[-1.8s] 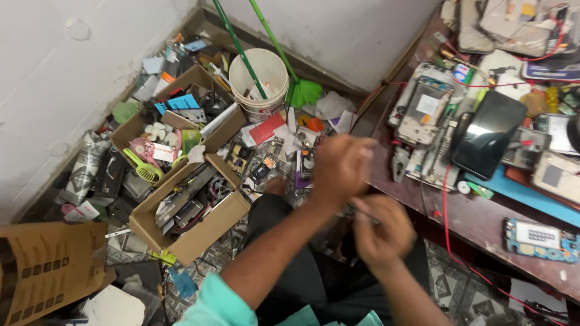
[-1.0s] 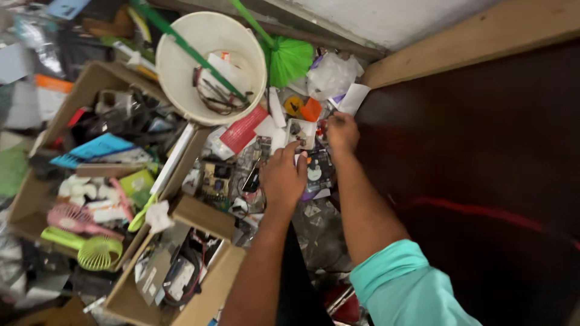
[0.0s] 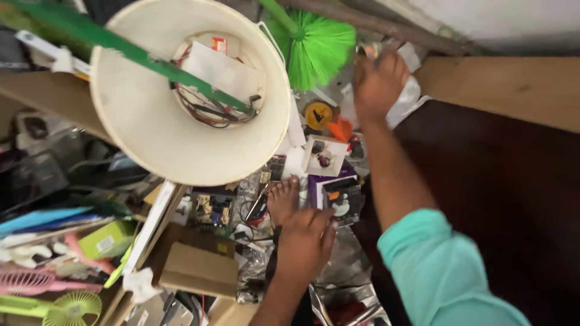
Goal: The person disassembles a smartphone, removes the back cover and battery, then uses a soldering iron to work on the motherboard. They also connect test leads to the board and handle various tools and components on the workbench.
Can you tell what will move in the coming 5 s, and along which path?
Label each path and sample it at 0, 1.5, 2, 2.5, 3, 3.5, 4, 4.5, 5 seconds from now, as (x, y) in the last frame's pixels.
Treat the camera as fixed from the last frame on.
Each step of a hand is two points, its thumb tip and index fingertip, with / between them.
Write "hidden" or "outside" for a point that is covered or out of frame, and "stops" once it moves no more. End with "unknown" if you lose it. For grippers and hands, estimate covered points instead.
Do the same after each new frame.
small patterned flux cup: (369, 52) outside outside outside outside outside outside outside outside
left hand: (335, 225)/(333, 210) outside outside outside outside outside outside outside outside
right hand: (359, 64)/(360, 57) outside outside outside outside outside outside outside outside

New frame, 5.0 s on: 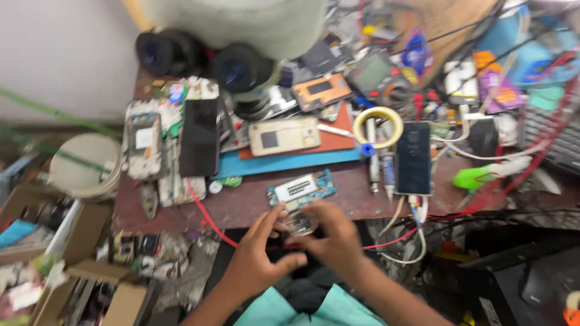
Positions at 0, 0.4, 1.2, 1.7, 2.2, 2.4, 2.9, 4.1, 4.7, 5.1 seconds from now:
small patterned flux cup: (299, 225) (246, 189) (255, 192) (254, 191) (267, 186) (288, 181) (295, 172) (300, 177) (306, 183) (304, 189)
dark gray soldering iron: hidden hidden hidden (431, 94) (373, 192) (364, 203) (363, 191) (358, 205) (379, 208) (378, 216)
left hand: (293, 259)/(276, 214) (263, 192)/(242, 176) (269, 196)/(251, 179) (269, 195)/(249, 177) (279, 196)/(263, 174) (295, 193)/(285, 169) (301, 184)/(292, 159) (302, 189)/(299, 165) (305, 196)/(305, 171) (308, 204)/(314, 176)
right hand: (295, 234)/(309, 204) (385, 77)/(372, 74) outside (423, 70)/(423, 60) (366, 184)/(372, 176) (348, 194)/(351, 186) (347, 186)/(351, 178) (334, 195)/(340, 192) (351, 198)/(358, 196) (347, 205)/(355, 203)

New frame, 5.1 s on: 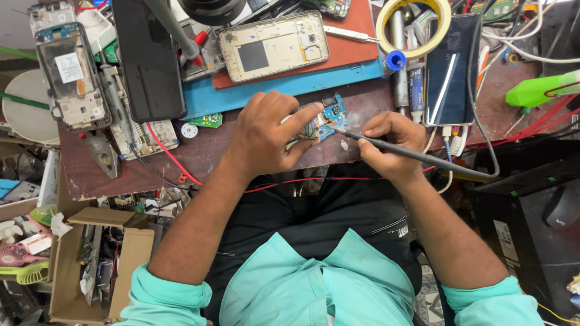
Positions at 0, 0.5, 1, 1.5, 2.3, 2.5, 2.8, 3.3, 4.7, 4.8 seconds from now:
dark gray soldering iron: (403, 152) (395, 154) (388, 156) (401, 155) (399, 152) (398, 153) (399, 155) (409, 156) (405, 151) (404, 151)
left hand: (314, 145)/(321, 107) (311, 148)/(317, 113) (307, 148)/(321, 117) (309, 146)/(316, 121) (311, 146)/(315, 120) (312, 145)/(312, 121) (312, 145)/(315, 122) (316, 142)/(321, 117) stops
right hand: (362, 140)/(374, 137) (358, 144)/(371, 142) (349, 145)/(359, 142) (357, 145)/(370, 142) (359, 142)/(373, 141) (355, 143)/(366, 139) (356, 143)/(369, 142) (358, 143)/(372, 143) (360, 141)/(374, 138) (359, 141)/(373, 137)

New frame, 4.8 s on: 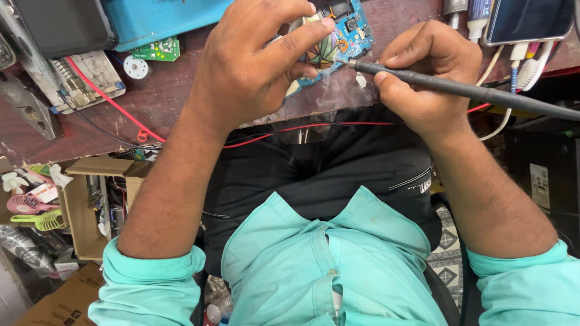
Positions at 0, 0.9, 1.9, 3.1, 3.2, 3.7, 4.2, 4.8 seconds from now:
small patterned flux cup: (319, 45) (316, 49) (308, 48) (303, 52) (299, 51) (302, 54) (309, 51) (307, 52)
dark gray soldering iron: (449, 86) (443, 83) (445, 81) (450, 68) (460, 68) (454, 74) (466, 64) (472, 67)
left hand: (316, 79)/(321, 33) (314, 75)/(317, 30) (308, 71)/(310, 27) (305, 77)/(296, 42) (303, 77)/(295, 41) (299, 80)/(297, 44) (306, 75)/(315, 27) (304, 71)/(315, 34)
right hand: (382, 72)/(404, 66) (378, 69)/(397, 68) (382, 69)/(399, 64) (378, 56)/(388, 53) (380, 58)/(393, 55) (377, 64)/(388, 62) (400, 50)/(409, 42) (391, 54)/(400, 50)

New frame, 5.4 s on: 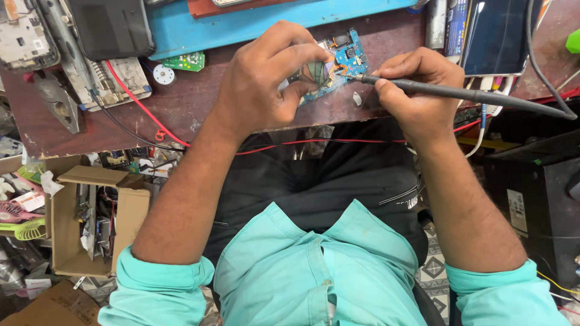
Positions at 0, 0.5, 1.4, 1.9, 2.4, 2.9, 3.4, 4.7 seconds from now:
small patterned flux cup: (316, 72) (317, 73) (314, 67) (314, 71) (313, 74) (304, 62) (302, 58) (301, 64)
dark gray soldering iron: (444, 91) (445, 87) (443, 88) (442, 89) (439, 90) (438, 89) (436, 90) (429, 88)
left hand: (307, 87)/(322, 57) (310, 89)/(324, 58) (307, 84)/(316, 56) (304, 89)/(315, 61) (304, 91)/(315, 62) (302, 84)/(302, 52) (296, 82)/(295, 48) (290, 77)/(302, 49)

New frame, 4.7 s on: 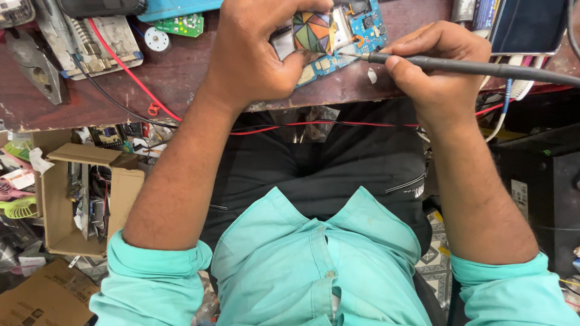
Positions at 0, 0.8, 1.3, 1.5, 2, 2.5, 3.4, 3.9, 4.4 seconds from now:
small patterned flux cup: (314, 32) (315, 36) (318, 46) (312, 34) (313, 37) (313, 35) (232, 36) (227, 34) (214, 31)
left hand: (299, 48)/(317, 12) (302, 52)/(322, 13) (310, 57)/(325, 27) (300, 51)/(311, 20) (294, 51)/(308, 25) (300, 50)/(304, 18) (242, 61)/(213, 12) (234, 62)/(200, 9) (251, 70)/(232, 33)
right hand: (392, 55)/(401, 57) (393, 57)/(403, 55) (389, 54)/(399, 48) (392, 53)/(405, 50) (392, 53)/(405, 51) (405, 41)/(419, 38) unknown

